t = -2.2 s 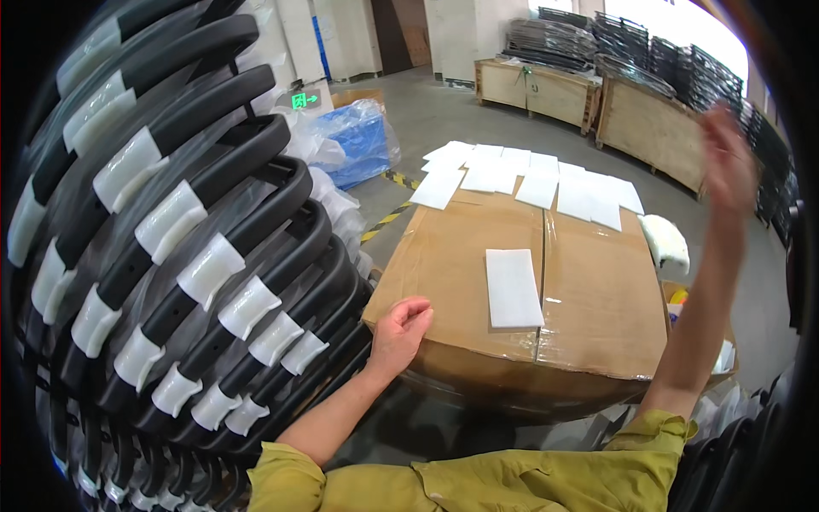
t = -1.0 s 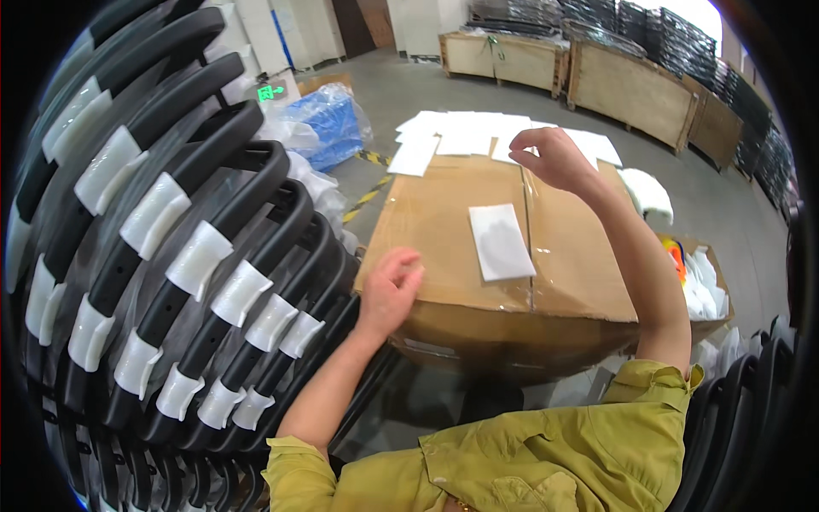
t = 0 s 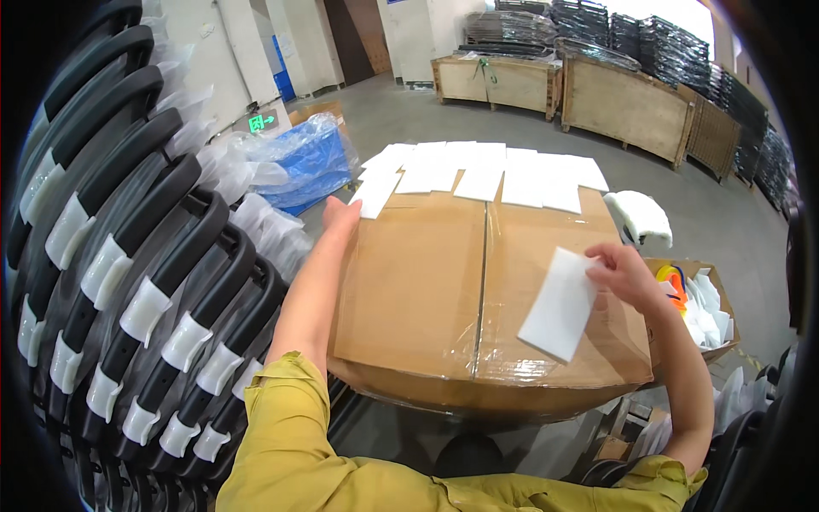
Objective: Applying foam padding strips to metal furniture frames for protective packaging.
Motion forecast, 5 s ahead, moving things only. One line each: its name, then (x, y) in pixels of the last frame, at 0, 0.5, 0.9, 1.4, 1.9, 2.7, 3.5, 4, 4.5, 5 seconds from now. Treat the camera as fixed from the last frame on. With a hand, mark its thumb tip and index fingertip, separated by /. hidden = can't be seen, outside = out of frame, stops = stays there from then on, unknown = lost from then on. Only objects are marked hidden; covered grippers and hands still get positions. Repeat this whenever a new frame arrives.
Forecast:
white foam strip: (561, 303) (578, 301) stops
white foam strip: (374, 193) (387, 188) (389, 186) (350, 202) (286, 469) (273, 455) (266, 455) (253, 444) (250, 440) (259, 434)
left hand: (352, 201)/(335, 203) (399, 211)/(376, 199) (394, 211)/(382, 210) (318, 214)/(323, 206) (273, 456)/(269, 449) (236, 449)/(225, 441) (237, 455)/(235, 452) (259, 457)/(249, 446) (256, 461)/(244, 439) (250, 441)/(250, 436)
right hand: (589, 271)/(586, 256) (568, 313)/(569, 292) (580, 294)/(582, 281) (535, 343)/(534, 323) (319, 453)/(308, 435) (275, 440)/(275, 437) (281, 465)/(284, 468) (268, 458)/(277, 467) (251, 446)/(261, 457) (278, 447)/(286, 447)

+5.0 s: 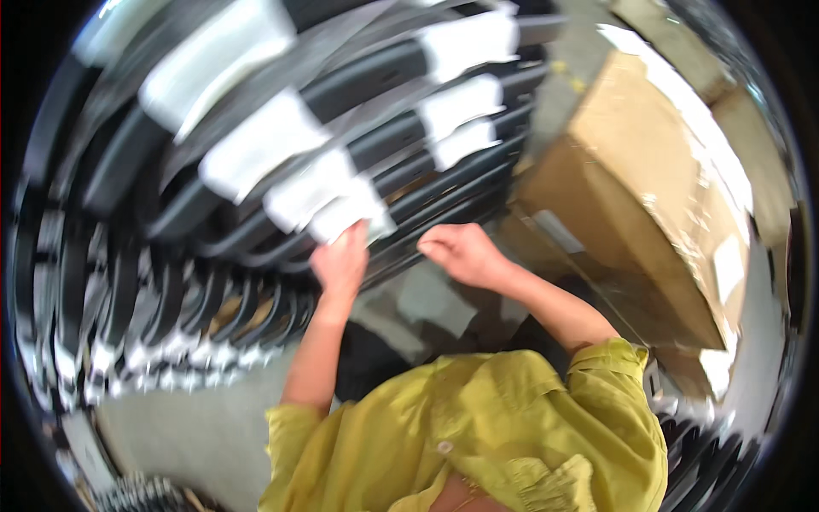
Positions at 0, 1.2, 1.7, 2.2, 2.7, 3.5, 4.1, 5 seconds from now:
large cardboard box: (633, 205) (661, 231) (658, 258) (619, 256) stops
white foam strip: (377, 224) (348, 242) (353, 245) stops
white foam strip: hidden (694, 109) (694, 109) (694, 109) (652, 121) (475, 229) (441, 210) (459, 184)
left hand: (357, 231)/(357, 225) (325, 239)/(329, 226) (333, 243)/(341, 230) (335, 245)/(338, 230) (333, 281)/(345, 264) (429, 214)/(424, 185) (408, 189)/(393, 179) (441, 211)/(450, 197)
right hand: (424, 248)/(429, 251) (608, 320)/(618, 320) (630, 384)/(640, 389) (645, 137)/(618, 146) (639, 169)/(636, 164) (475, 239)/(470, 237) (433, 226)/(423, 221) (451, 210)/(451, 219)

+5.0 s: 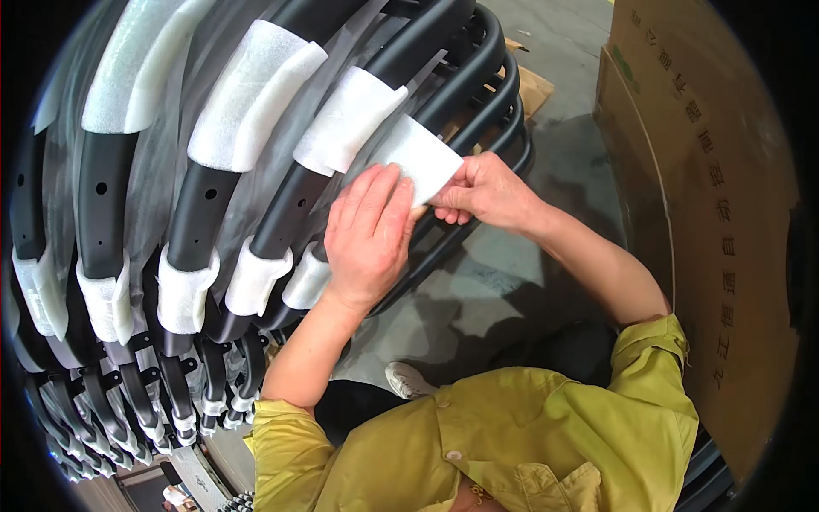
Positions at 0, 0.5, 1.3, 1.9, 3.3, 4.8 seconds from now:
white foam strip: (417, 159) (414, 143) (381, 141) (409, 150) (391, 165) (391, 165)
white foam strip: hidden hidden hidden hidden (404, 277) (377, 282)
left hand: (407, 207)/(406, 184) (404, 175)/(378, 140) (373, 163)/(373, 139) (385, 169)/(393, 141) (363, 318)/(344, 290) (342, 281)/(334, 265)
right hand: (432, 195)/(439, 205) (420, 184)/(431, 201) (406, 164)/(389, 144) unknown

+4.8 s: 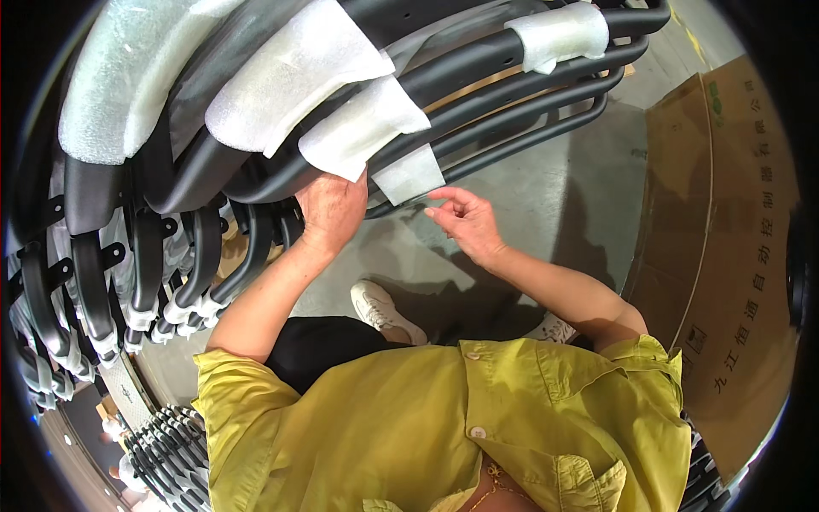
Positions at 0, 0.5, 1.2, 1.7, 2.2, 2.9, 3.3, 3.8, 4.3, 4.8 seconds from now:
white foam strip: (409, 174) (409, 182) (410, 171) (408, 161) (409, 154) hidden hidden (386, 163) (392, 160) (394, 156)
left hand: (362, 160)/(356, 137) (370, 161)/(361, 140) (347, 174)/(344, 162) (393, 200)/(389, 187) (385, 170)/(388, 145) (380, 165)/(379, 137) (365, 162)/(371, 141) (371, 200)/(350, 162) (391, 182)/(365, 139) (395, 262)/(398, 215)
right hand: (429, 212)/(430, 199) (427, 225)/(426, 216) (428, 210)/(428, 202) (427, 201)/(425, 195) (431, 197)/(425, 192) (400, 154)/(403, 144) (402, 183)/(392, 168) (426, 159)/(432, 142) unknown

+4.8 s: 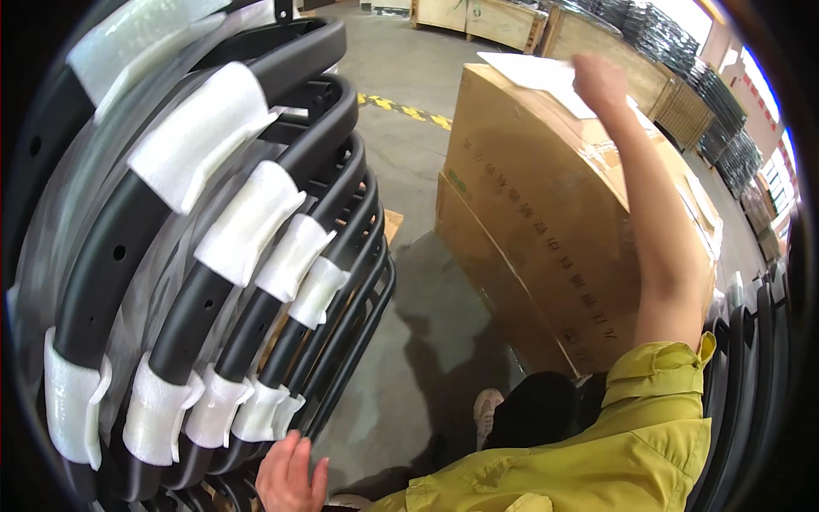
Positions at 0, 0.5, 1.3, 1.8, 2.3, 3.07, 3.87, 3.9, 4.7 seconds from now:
white foam strip: (576, 97) (414, 331) (353, 330) (341, 333) (346, 328) (351, 330) (339, 306) (340, 306) (334, 317)
left hand: (326, 467)/(308, 443) (400, 352)/(387, 314) (326, 335)/(305, 326) (318, 321)/(306, 320) (316, 316)/(310, 333) (316, 316)/(305, 325) (345, 328)/(347, 318) (343, 327)/(345, 316) (335, 325)/(316, 304)
right hand: (584, 70)/(578, 68) (395, 319)/(390, 324) (362, 329)/(356, 329) (354, 326)/(349, 334) (379, 340)/(372, 332) (386, 353)/(387, 350) (367, 330)/(361, 319) (367, 330)/(361, 318) (349, 319)/(350, 310)

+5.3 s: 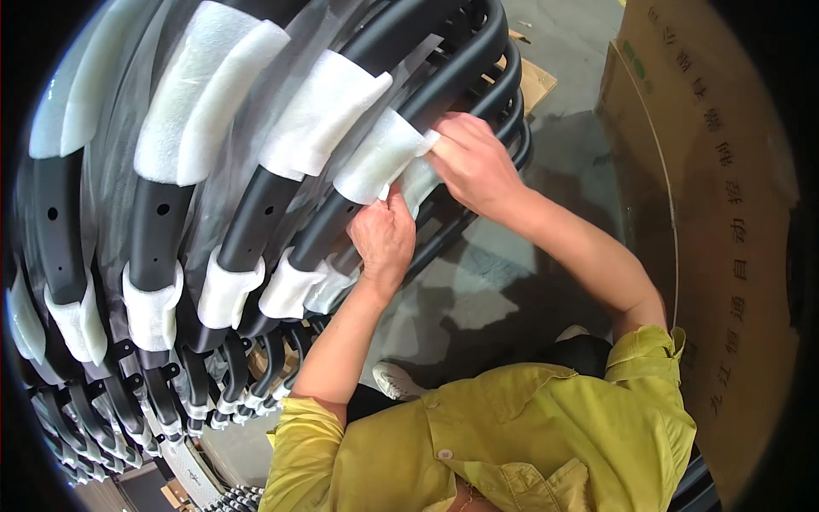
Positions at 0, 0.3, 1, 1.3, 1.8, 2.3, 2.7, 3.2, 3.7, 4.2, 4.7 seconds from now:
white foam strip: (420, 182) (426, 180) (441, 176) (432, 180) (430, 182) (412, 189) stops
white foam strip: hidden hidden hidden hidden hidden (513, 366) (451, 309) (407, 284) (393, 287) (394, 283) (375, 291)
left hand: (401, 181)/(394, 180) (398, 189)/(395, 190) (438, 198)/(413, 195) (432, 199)/(406, 204) (413, 209)/(391, 210) (468, 364)/(470, 305) (439, 320)/(443, 315) (357, 289)/(349, 267) (339, 287)/(343, 271) (344, 296)/(349, 273) (342, 300)/(343, 290)
right hand: (432, 162)/(423, 145) (432, 200)/(410, 176) unknown

